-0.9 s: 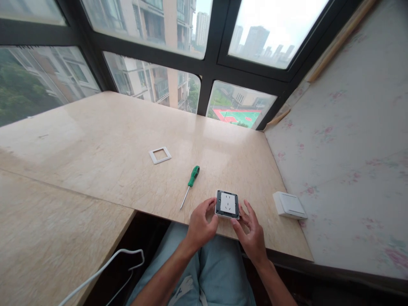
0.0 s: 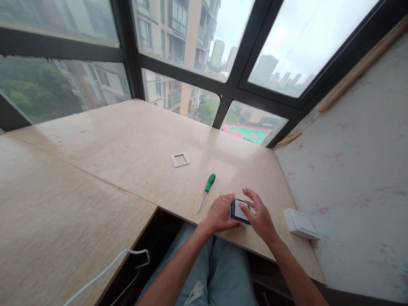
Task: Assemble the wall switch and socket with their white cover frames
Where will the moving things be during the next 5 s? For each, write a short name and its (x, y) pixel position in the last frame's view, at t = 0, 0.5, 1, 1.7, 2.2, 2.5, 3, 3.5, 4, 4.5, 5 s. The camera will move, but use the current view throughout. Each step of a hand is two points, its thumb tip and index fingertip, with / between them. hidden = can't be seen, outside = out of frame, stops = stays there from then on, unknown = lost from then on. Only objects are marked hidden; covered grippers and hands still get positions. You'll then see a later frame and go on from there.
white square cover frame: (180, 159) (180, 159) (180, 160) (207, 163) (243, 186) (240, 192) (229, 197) (234, 208) (245, 210) stops
right hand: (241, 202)/(244, 189) (192, 170)/(190, 158) (180, 164)/(179, 160) (206, 173)/(206, 172) (239, 195)/(237, 195) (235, 200)/(232, 200) (242, 210)/(247, 186) (238, 224)/(236, 193) (248, 225)/(247, 196) stops

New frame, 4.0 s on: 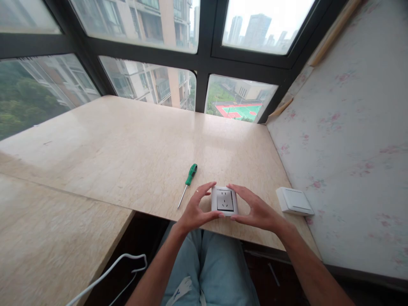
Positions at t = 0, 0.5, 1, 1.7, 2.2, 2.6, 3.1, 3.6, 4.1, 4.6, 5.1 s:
white square cover frame: (224, 201) (224, 199) (225, 200) (224, 198) (224, 199) (224, 201) (223, 202) (224, 200) (260, 196) (274, 194) (273, 194)
five-hole wall socket: (224, 201) (224, 199) (225, 200) (224, 198) (224, 199) (224, 201) (223, 202) (224, 200) (260, 196) (274, 194) (273, 194)
left hand: (222, 213)/(215, 183) (222, 214)/(219, 184) (223, 214)/(218, 186) (224, 213)/(220, 186) (224, 213)/(221, 188) (223, 218)/(218, 185) (221, 216)/(214, 183) (225, 215)/(213, 183) (255, 210)/(249, 177) (267, 209)/(264, 177) (267, 210)/(260, 177)
right hand: (231, 215)/(227, 185) (230, 214)/(226, 185) (230, 215)/(228, 187) (230, 215)/(224, 188) (229, 215)/(224, 188) (230, 217)/(231, 189) (225, 217)/(232, 188) (232, 216)/(238, 191) (282, 223)/(279, 216) (280, 224)/(276, 219) (277, 223)/(271, 217)

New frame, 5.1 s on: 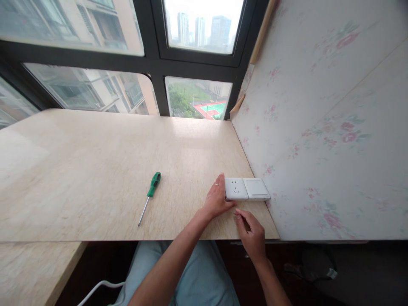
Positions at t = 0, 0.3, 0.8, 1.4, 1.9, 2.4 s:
green-handled screwdriver: (150, 196) (150, 196) (150, 196) (150, 196) (203, 163) hidden
left hand: (234, 204)/(224, 174) (200, 204)/(198, 188) (166, 218)/(171, 210) stops
right hand: (240, 216)/(235, 212) (238, 215)/(234, 212) (204, 210)/(196, 209) (155, 189)/(154, 192) (208, 163)/(208, 163) unknown

